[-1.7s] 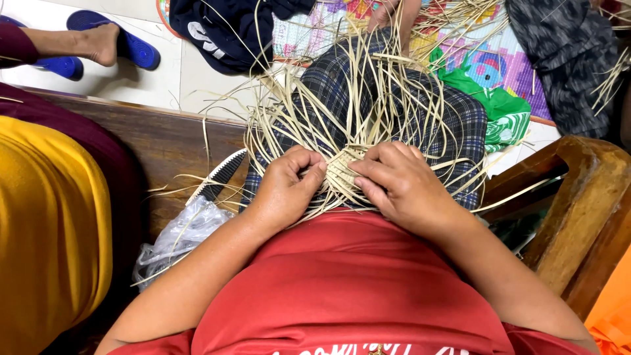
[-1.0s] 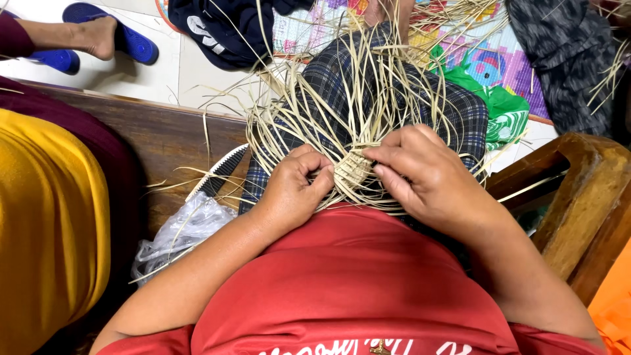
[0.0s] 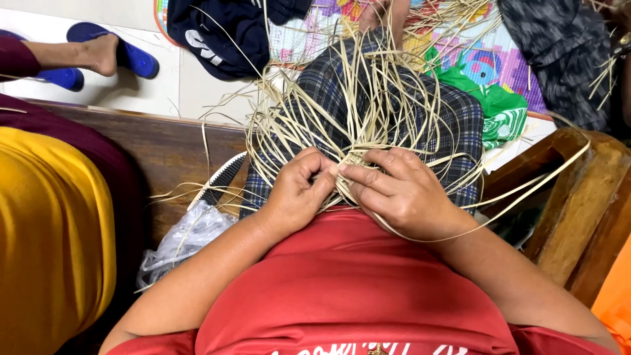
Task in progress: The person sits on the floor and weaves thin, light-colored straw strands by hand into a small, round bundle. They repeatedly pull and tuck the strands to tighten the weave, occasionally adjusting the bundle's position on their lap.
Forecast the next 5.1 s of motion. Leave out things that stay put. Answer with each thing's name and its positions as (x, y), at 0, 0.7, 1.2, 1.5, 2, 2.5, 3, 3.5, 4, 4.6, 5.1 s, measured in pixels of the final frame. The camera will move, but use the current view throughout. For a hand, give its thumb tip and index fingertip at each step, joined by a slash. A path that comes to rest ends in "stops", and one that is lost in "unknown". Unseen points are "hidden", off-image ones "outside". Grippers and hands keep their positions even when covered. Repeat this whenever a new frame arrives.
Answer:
left hand: (334, 169)/(337, 176) (343, 167)/(343, 177) (342, 168)/(336, 176) (339, 170)/(334, 176) (344, 169)/(339, 177) (339, 163)/(333, 174) (346, 166)/(338, 180) (348, 166)/(339, 178) (342, 172)/(335, 178) (343, 165)/(342, 171) (343, 164)/(341, 179)
right hand: (353, 193)/(351, 189) (356, 187)/(360, 183) (350, 166)/(337, 162) (364, 160)/(353, 165) (344, 155)/(342, 166) (357, 184)/(354, 184) (362, 179)/(373, 193) (367, 181)/(366, 179) (365, 157)/(354, 151) (362, 180)/(361, 181) (383, 173)/(384, 184)

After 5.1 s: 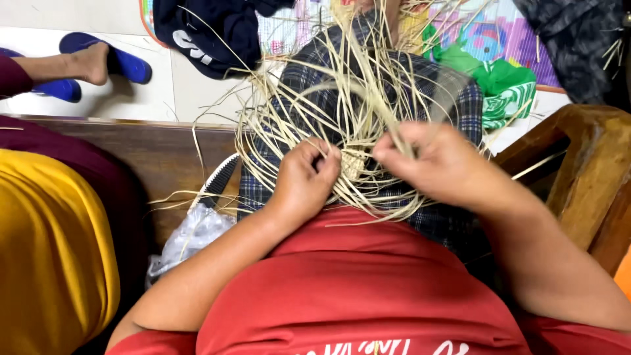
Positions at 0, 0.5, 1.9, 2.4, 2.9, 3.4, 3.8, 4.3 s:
small woven straw piece with long loose strands: (351, 164) (351, 168) (344, 166) (338, 168) (331, 171) (328, 172) (324, 168) (331, 167)
left hand: (338, 151)/(337, 168) (338, 154)/(338, 161) (331, 148)/(327, 165) (326, 145)/(324, 159) (320, 130)/(322, 129) (182, 10)/(188, 27) (302, 170)/(289, 156) (322, 147)/(322, 153)
right hand: (379, 158)/(381, 169) (352, 154)/(349, 155) (561, 88)/(537, 80) (346, 170)/(345, 147) (347, 171)/(340, 163) (345, 175)/(335, 164) stops

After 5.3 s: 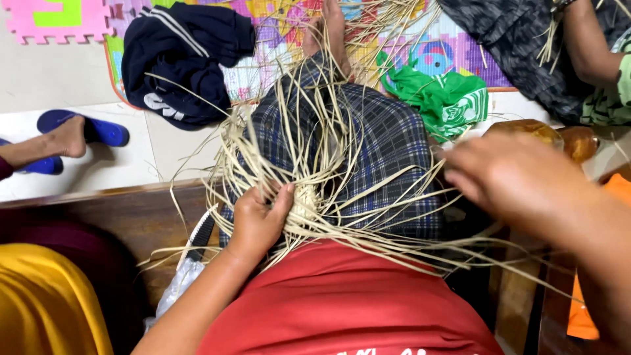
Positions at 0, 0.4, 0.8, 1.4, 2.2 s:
small woven straw piece with long loose strands: (302, 205) (299, 186) (290, 179) (280, 210) (290, 212)
left hand: (289, 188)/(287, 209) (285, 175)/(287, 184) (275, 169)/(269, 175) (271, 193)/(266, 202) (282, 194)/(272, 226)
right hand: (448, 182)/(440, 158) outside outside/(382, 1) (353, 93)/(348, 94) (307, 55)/(309, 63)

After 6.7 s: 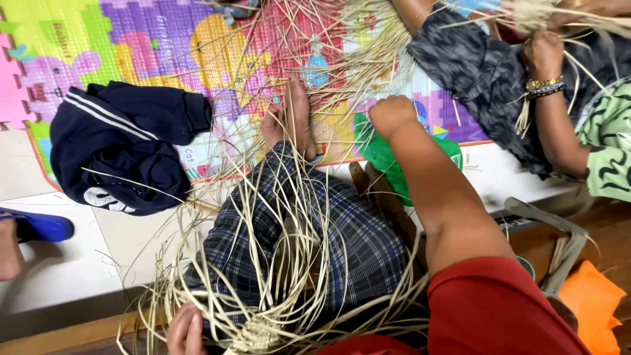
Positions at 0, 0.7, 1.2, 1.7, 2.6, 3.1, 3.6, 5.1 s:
small woven straw piece with long loose strands: (254, 333) outside stops
single long straw strand: hidden (209, 234) (213, 286) (227, 276) (267, 214) (375, 129) (394, 271) (332, 189)
left hand: (214, 337)/(196, 314) (197, 264)/(189, 243) (208, 276)/(208, 277) (115, 252)/(118, 248) (86, 231)/(93, 230) (9, 253)/(19, 245) (20, 241)/(10, 246) (64, 219)/(83, 212)
right hand: (384, 119)/(379, 119) (235, 239)/(235, 235) (216, 294)/(237, 293) (316, 304)/(342, 311) (510, 210)/(506, 223) unknown

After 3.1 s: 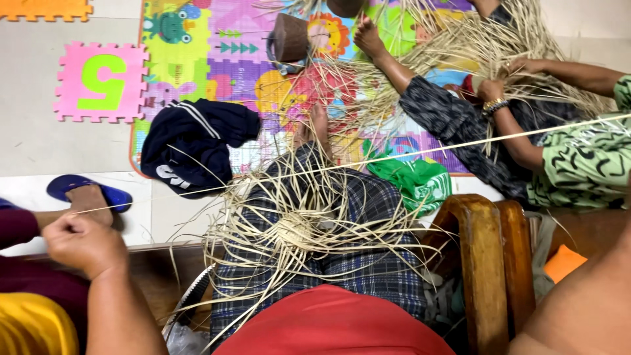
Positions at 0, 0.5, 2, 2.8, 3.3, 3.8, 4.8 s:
single long straw strand: (350, 164) (359, 216) (317, 129) (285, 206) (272, 199) (289, 212) hidden
left hand: (63, 222)/(72, 218) (74, 214)/(67, 216) (146, 165)/(157, 165) (284, 209)/(280, 208) (254, 204)/(247, 214) (283, 215)/(279, 223) (275, 236)/(273, 239)

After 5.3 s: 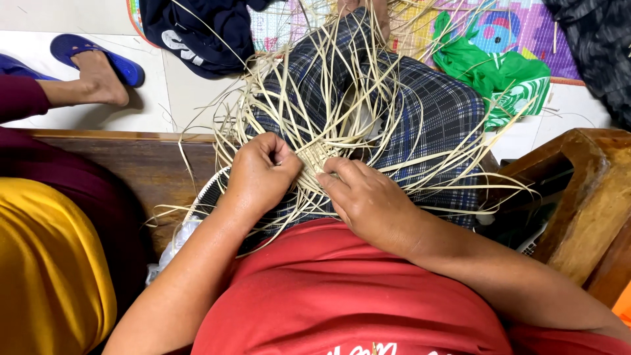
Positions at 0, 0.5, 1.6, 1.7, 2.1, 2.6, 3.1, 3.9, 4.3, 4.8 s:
small woven straw piece with long loose strands: (314, 165) (312, 171) (314, 170) (309, 171) (290, 181) (301, 183) (300, 187) (296, 188) (300, 189) (310, 182)
left hand: (290, 155)/(289, 161) (284, 164)/(283, 172) (296, 161)/(300, 168) (290, 165)/(293, 171) (272, 169)/(275, 175) (289, 170)/(291, 175) (294, 171)/(297, 176) (295, 173)/(298, 179) (300, 166)/(302, 171) (301, 168)/(303, 171)
right hand: (330, 190)/(321, 180) (333, 193)/(316, 182) (333, 198)/(309, 166) (329, 200)/(302, 170) (321, 201)/(289, 180) (334, 200)/(305, 185) (305, 161)/(291, 162) (308, 195)/(312, 195) (310, 198)/(313, 197) (354, 167)/(347, 162)

